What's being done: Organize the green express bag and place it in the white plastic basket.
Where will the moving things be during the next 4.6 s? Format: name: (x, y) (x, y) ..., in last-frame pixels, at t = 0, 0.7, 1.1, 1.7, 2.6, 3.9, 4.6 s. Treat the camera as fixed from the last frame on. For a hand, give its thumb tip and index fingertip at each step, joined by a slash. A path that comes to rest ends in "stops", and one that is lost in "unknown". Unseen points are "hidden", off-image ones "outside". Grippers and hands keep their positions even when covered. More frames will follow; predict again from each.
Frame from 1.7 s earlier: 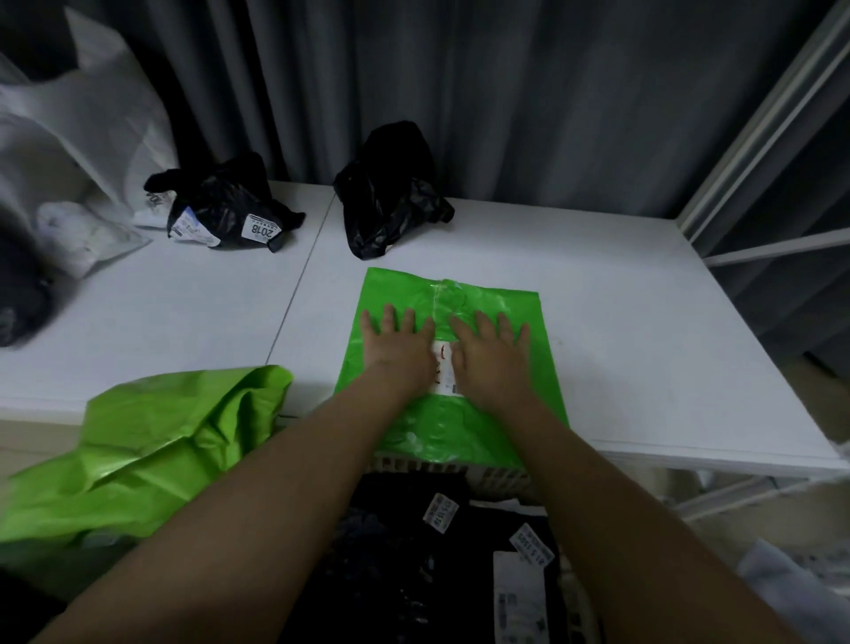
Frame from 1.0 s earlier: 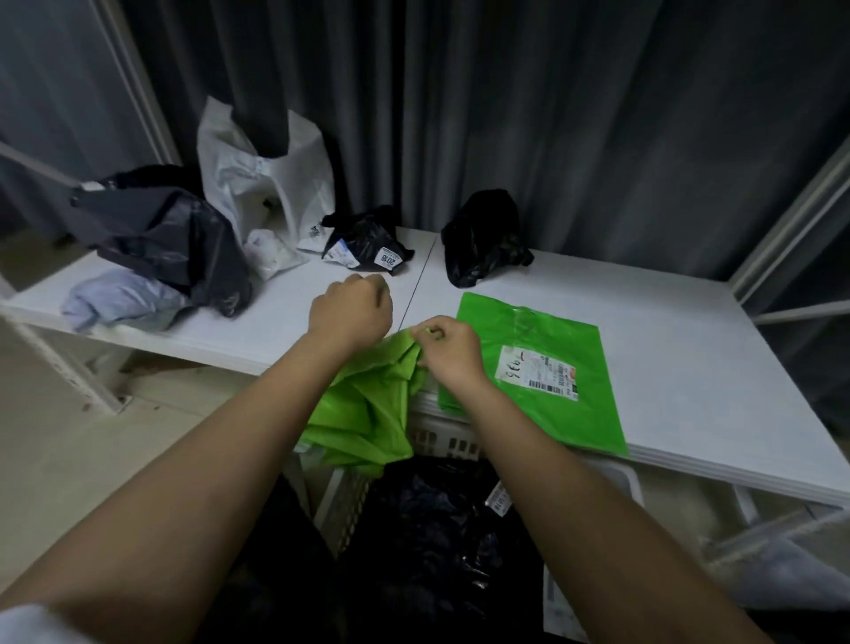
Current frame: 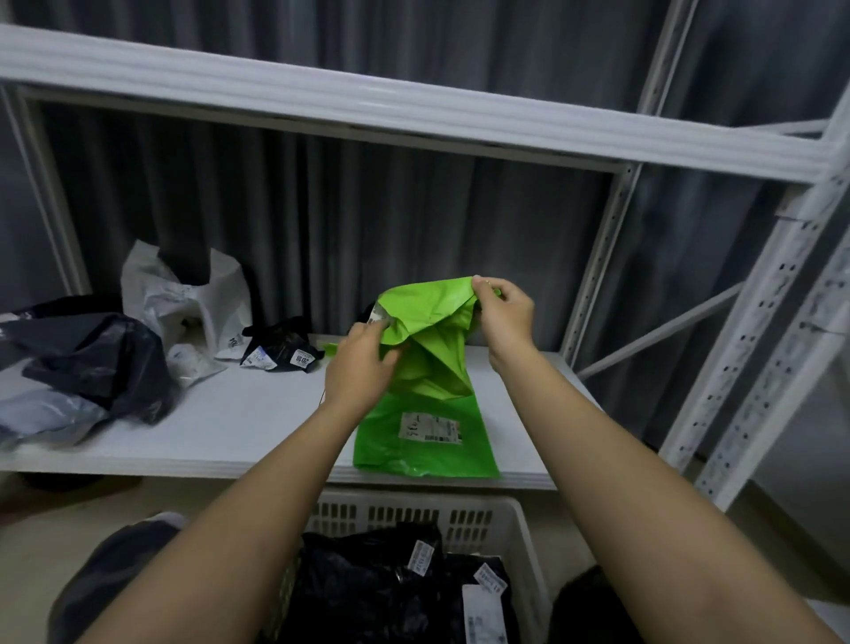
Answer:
lime green express bag: (428, 335) (444, 351) (424, 341) (421, 381) (415, 402) (411, 434) (411, 412)
left hand: (397, 344)/(386, 315) (408, 292)/(405, 308) (371, 299)/(378, 310) (367, 375)/(359, 359) (357, 397)/(361, 392) (341, 433)/(323, 397) (372, 344)/(393, 310)
right hand: (475, 277)/(471, 284) (494, 315)/(480, 322) (487, 352)/(475, 356) (481, 389)/(491, 377) (465, 407)/(481, 411) (489, 432)/(512, 417) (465, 344)/(459, 338)

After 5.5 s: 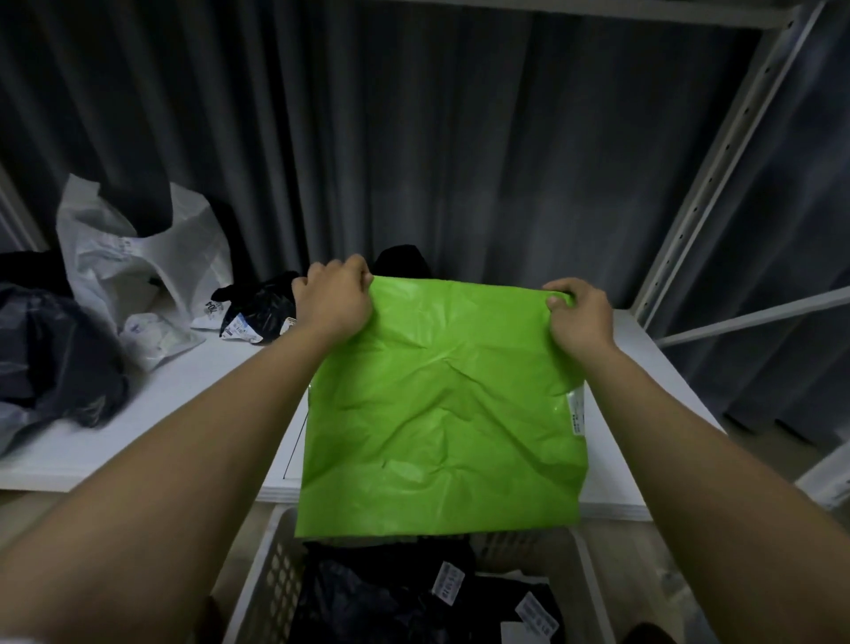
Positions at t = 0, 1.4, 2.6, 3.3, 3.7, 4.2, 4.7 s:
lime green express bag: (445, 405) (442, 430) stops
left hand: (362, 271)/(361, 276) (425, 405)/(421, 375) (431, 419)/(420, 389) (430, 422)/(419, 392) (432, 420)/(421, 390) (434, 408)/(420, 377) (433, 397)/(419, 368)
right hand: (554, 296)/(542, 288) (435, 414)/(446, 377) (433, 425)/(444, 389) (432, 426)/(442, 392) (435, 402)/(450, 367) stops

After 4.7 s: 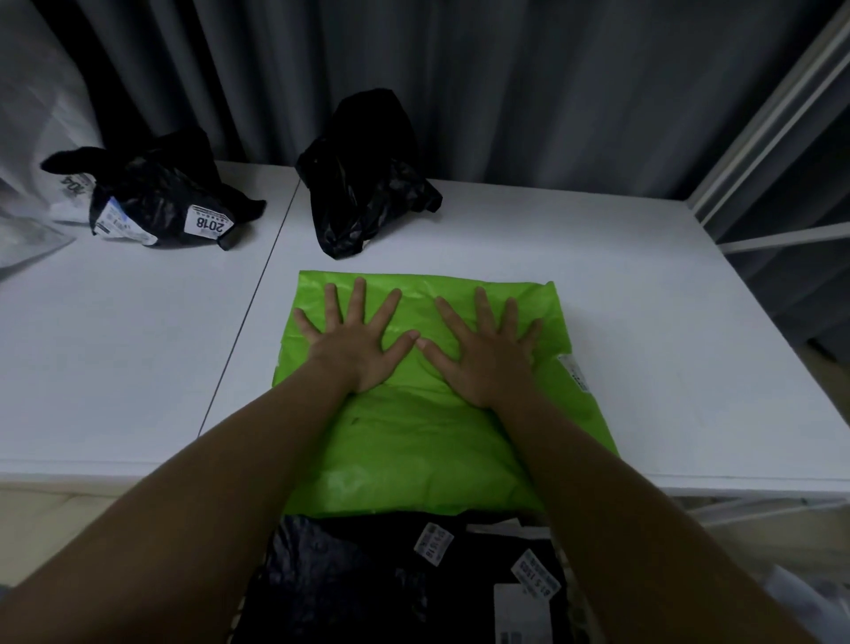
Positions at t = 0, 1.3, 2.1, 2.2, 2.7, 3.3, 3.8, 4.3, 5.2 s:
left hand: (417, 331)/(398, 285) (446, 366)/(428, 314) (417, 420)/(404, 351) (415, 421)/(402, 352) (416, 424)/(402, 353) (418, 421)/(402, 351) (428, 420)/(404, 353) (429, 329)/(406, 274) (430, 333)/(407, 283)
right hand: (420, 341)/(441, 293) (430, 412)/(455, 336) (418, 472)/(443, 371) (416, 476)/(444, 372) (417, 475)/(445, 374) (420, 367)/(448, 302) (419, 370)/(446, 306) (434, 339)/(464, 278) (434, 342)/(460, 290)

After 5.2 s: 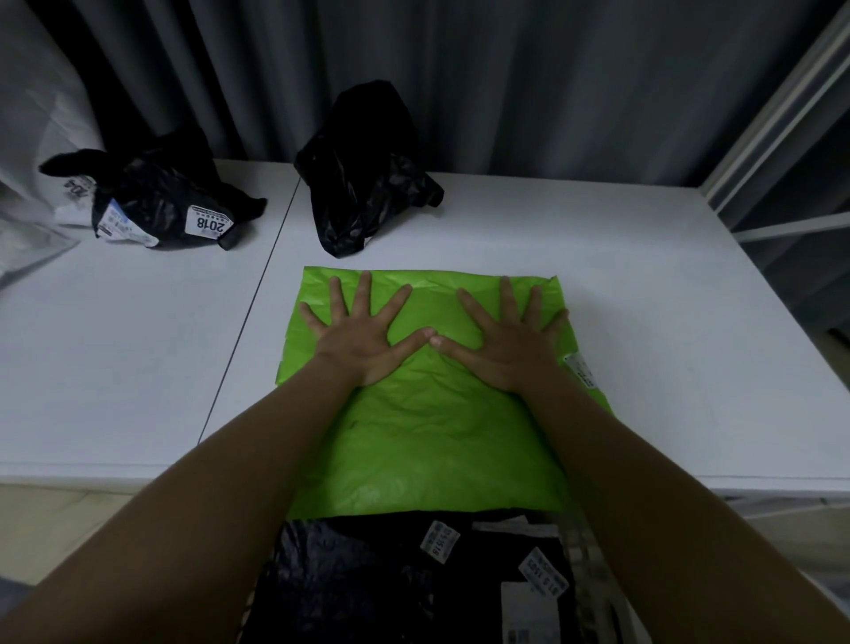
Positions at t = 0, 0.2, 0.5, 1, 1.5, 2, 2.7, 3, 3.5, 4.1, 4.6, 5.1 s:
lime green express bag: (433, 385) (431, 382) (432, 359) (439, 341) (438, 331) (437, 331) (437, 333) (439, 335) (436, 351) (434, 335) (425, 392) (411, 448)
left hand: (431, 330)/(408, 278) (432, 324)/(409, 274) (435, 308)/(409, 257) (437, 385)/(420, 325) (435, 395)/(416, 328) (443, 407)/(412, 328) (440, 416)/(412, 333) (432, 372)/(406, 275) (437, 347)/(417, 276) (441, 350)/(412, 290) (405, 468)/(383, 398) (358, 617)/(342, 540)
right hand: (436, 339)/(463, 285) (436, 333)/(463, 280) (436, 317)/(463, 267) (446, 419)/(462, 329) (446, 430)/(468, 344) (422, 340)/(453, 270) (417, 344)/(449, 284) (441, 402)/(466, 306) (443, 414)/(461, 323) (440, 419)/(460, 335) (522, 479)/(597, 468) outside/(486, 611)

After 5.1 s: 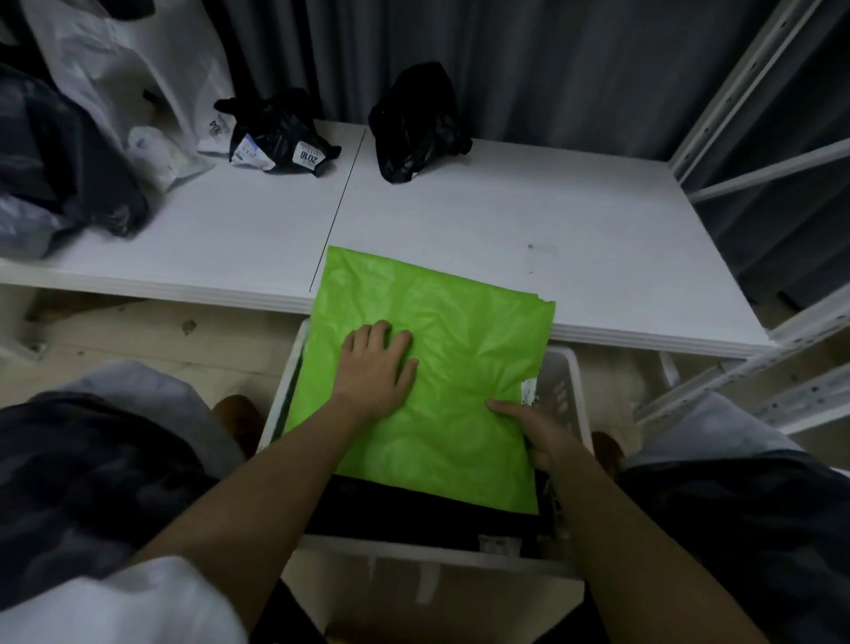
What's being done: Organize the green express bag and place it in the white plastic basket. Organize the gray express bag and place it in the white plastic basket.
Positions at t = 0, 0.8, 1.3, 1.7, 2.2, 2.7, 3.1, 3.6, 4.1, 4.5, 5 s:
lime green express bag: (425, 374) (416, 466) (410, 417) stops
dark gray-black express bag: (417, 122) (417, 122) (417, 122) (417, 122) (417, 122) (416, 136) (432, 164) (464, 140) (469, 134) (502, 163) (494, 150)
left hand: (415, 358)/(401, 341) (392, 450)/(401, 420) (397, 399)/(391, 394) (384, 258)/(385, 256) (392, 177)/(385, 162) (411, 191)/(403, 154) (390, 170)/(396, 168) (392, 132)/(406, 118) (406, 107)/(429, 101) (439, 72)/(464, 94) (472, 143)/(489, 89)
right hand: (482, 406)/(484, 404) (461, 458)/(469, 412) (441, 408)/(436, 389) (416, 274)/(410, 268) (431, 181)/(430, 144) (450, 174)/(443, 166) (474, 170)/(473, 157) (512, 160)/(526, 122) (555, 170)/(554, 173) (607, 157)/(606, 161) (595, 151)/(597, 150)

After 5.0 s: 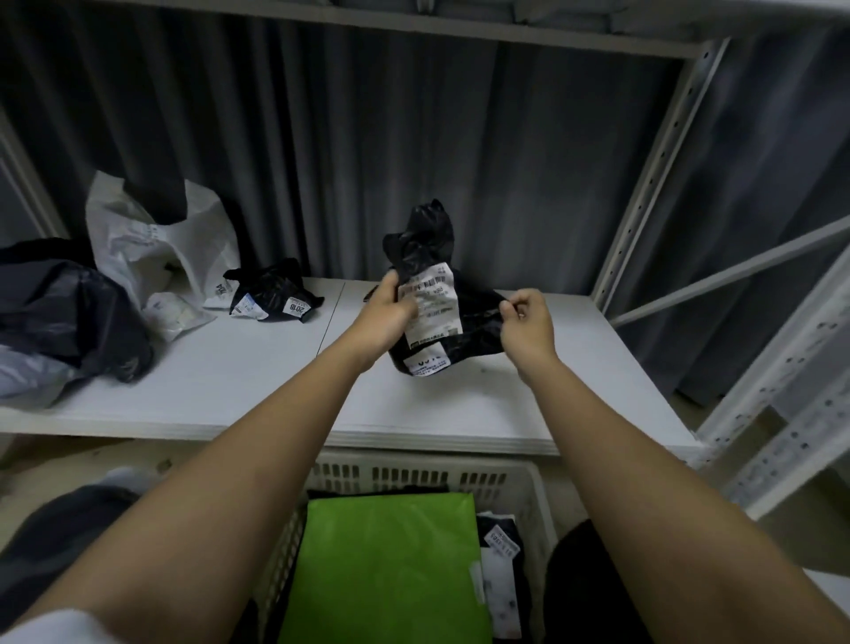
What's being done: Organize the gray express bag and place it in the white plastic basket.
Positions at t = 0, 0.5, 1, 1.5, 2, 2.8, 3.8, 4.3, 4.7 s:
dark gray-black express bag: (437, 303) (435, 336) (439, 352) (442, 354) (433, 356) (421, 364) (423, 371) stops
left hand: (415, 305)/(424, 271) (404, 358)/(416, 345) (470, 321)/(472, 290) (449, 312)/(439, 331) (435, 313)/(420, 329) (430, 345)/(424, 322) (430, 355)/(423, 332) (432, 358)/(419, 343) (414, 364)/(406, 346)
right hand: (507, 303)/(507, 303) (496, 324)/(494, 320) (485, 336)/(472, 334) (492, 354)/(482, 358) (431, 349)/(440, 327) (416, 372)/(437, 341) (413, 378)/(435, 348) (419, 383)/(433, 356) (409, 382)/(419, 348)

